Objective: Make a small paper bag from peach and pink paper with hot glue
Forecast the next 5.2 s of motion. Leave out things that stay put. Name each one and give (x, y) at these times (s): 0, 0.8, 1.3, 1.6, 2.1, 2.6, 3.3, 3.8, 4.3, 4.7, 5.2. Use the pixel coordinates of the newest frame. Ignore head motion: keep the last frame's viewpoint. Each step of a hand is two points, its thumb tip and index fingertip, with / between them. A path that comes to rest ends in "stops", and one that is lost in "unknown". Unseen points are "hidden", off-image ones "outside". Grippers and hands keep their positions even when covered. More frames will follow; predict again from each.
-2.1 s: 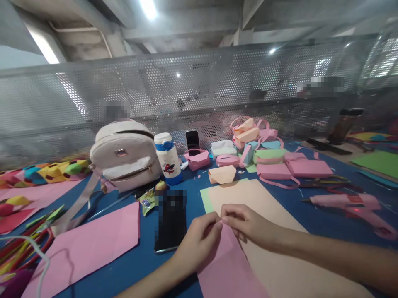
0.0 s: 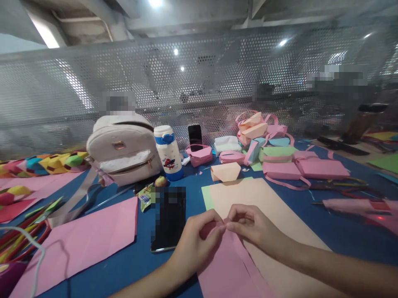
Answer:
pink paper sheet: (229, 268) (231, 268) (229, 267) (229, 266) (241, 270) (237, 265) (238, 266) (236, 266) (238, 267) stops
narrow pink paper strip: hidden (256, 264) hidden hidden hidden hidden (268, 263) (268, 259) (267, 256) stops
left hand: (224, 224)/(222, 235) (226, 229)/(227, 233) (226, 230)/(227, 237) (223, 228)/(226, 234) (229, 232)/(229, 231) (230, 230)/(230, 232) (228, 228)/(230, 230) (228, 228)/(231, 229) (227, 227)/(230, 229) stops

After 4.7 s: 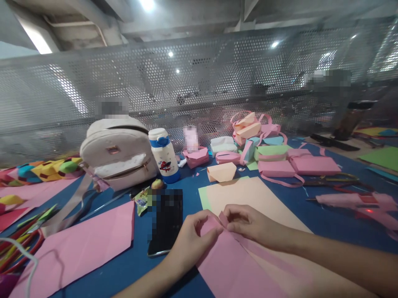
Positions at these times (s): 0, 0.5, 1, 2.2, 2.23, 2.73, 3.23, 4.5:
pink paper sheet: (235, 267) (236, 268) (237, 268) (239, 271) (239, 272) (240, 275) (240, 281) hidden
narrow pink paper strip: (261, 252) (261, 252) (262, 252) (258, 251) (258, 251) (261, 255) (260, 257) (320, 275)
right hand: (225, 227)/(230, 229) (224, 226)/(231, 230) (225, 226)/(231, 229) (227, 229)/(235, 230) (227, 229)/(235, 230) (228, 234)/(234, 232) (230, 234)/(238, 235) (284, 254)/(277, 258)

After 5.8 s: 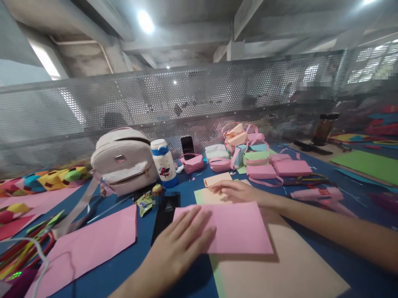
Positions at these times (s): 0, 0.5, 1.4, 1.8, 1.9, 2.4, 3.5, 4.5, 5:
pink paper sheet: (224, 228) (225, 257) (230, 258) (234, 254) (234, 253) (237, 247) (233, 254) (230, 253) (236, 257)
narrow pink paper strip: (237, 218) (230, 209) stops
left hand: (197, 246)/(216, 230) (209, 253)/(206, 232) (210, 243)/(219, 240) (214, 245)/(225, 238) (214, 246)/(226, 235) (220, 256)/(230, 240) (212, 253)/(225, 245) (207, 252)/(214, 252) (212, 253)/(211, 258)
right hand: (221, 187)/(211, 192) (244, 246)/(238, 230) (235, 228)/(233, 232) (235, 228)/(232, 233) (235, 226)/(231, 231) (236, 230)/(229, 233) (235, 233)/(227, 235) (234, 232)/(226, 237) (235, 227)/(232, 233)

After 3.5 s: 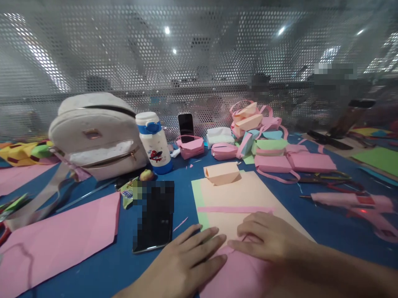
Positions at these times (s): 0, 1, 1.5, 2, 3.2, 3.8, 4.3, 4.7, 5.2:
pink paper sheet: (239, 272) (237, 273) (246, 283) (244, 277) (225, 247) (225, 237) (225, 238) (226, 235) (229, 237)
left hand: (211, 269)/(229, 258) (206, 276)/(215, 268) (214, 279)/(211, 278) outside (220, 263)/(207, 267) (209, 250)/(209, 261) (206, 242)/(202, 255) (212, 255)/(237, 253) (209, 259)/(239, 255)
right hand: (242, 242)/(231, 243) (242, 242)/(230, 247) (245, 238)/(238, 243) (230, 267)/(226, 277) (238, 255)/(247, 265) (241, 240)/(250, 250) (253, 241)/(254, 253) (247, 238)/(246, 246) (244, 237)/(249, 243)

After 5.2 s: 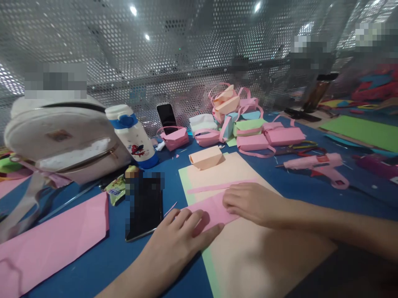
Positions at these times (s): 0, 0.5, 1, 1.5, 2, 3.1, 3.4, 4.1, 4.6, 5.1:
pink paper sheet: (214, 211) (215, 211) (211, 212) (207, 216) (206, 214) (209, 211) (209, 213) (213, 210) stops
left hand: (197, 233)/(222, 224) (194, 225)/(198, 232) (194, 222)/(198, 229) (188, 221)/(187, 233) (189, 223)/(188, 235) (199, 239)/(213, 225) (168, 256)/(192, 238) (166, 264)/(191, 244) (169, 267)/(192, 245) (161, 255)/(190, 244)
right hand: (226, 209)/(231, 213) (233, 205)/(241, 212) (222, 219)/(232, 219) (230, 212)/(232, 219) (225, 210)/(229, 216) (224, 209)/(228, 215) (226, 208)/(228, 214) (238, 230)/(221, 218) (263, 214)/(243, 208) (273, 203)/(258, 200)

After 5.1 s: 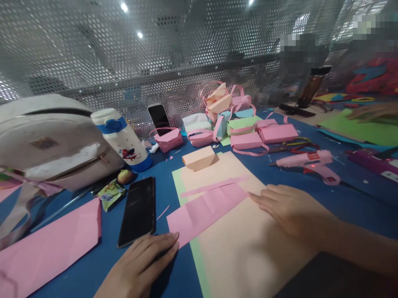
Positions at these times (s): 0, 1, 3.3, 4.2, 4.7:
pink paper sheet: (206, 212) (210, 212) (215, 208) (210, 216) (209, 218)
left hand: (151, 263)/(181, 249) (196, 224)/(194, 233) (193, 234)/(218, 225) (173, 261)/(202, 244) unknown
right hand: (265, 203)/(250, 200) (221, 216)/(229, 218) (261, 208)/(242, 209) (244, 295)/(213, 241) (254, 239)/(231, 224)

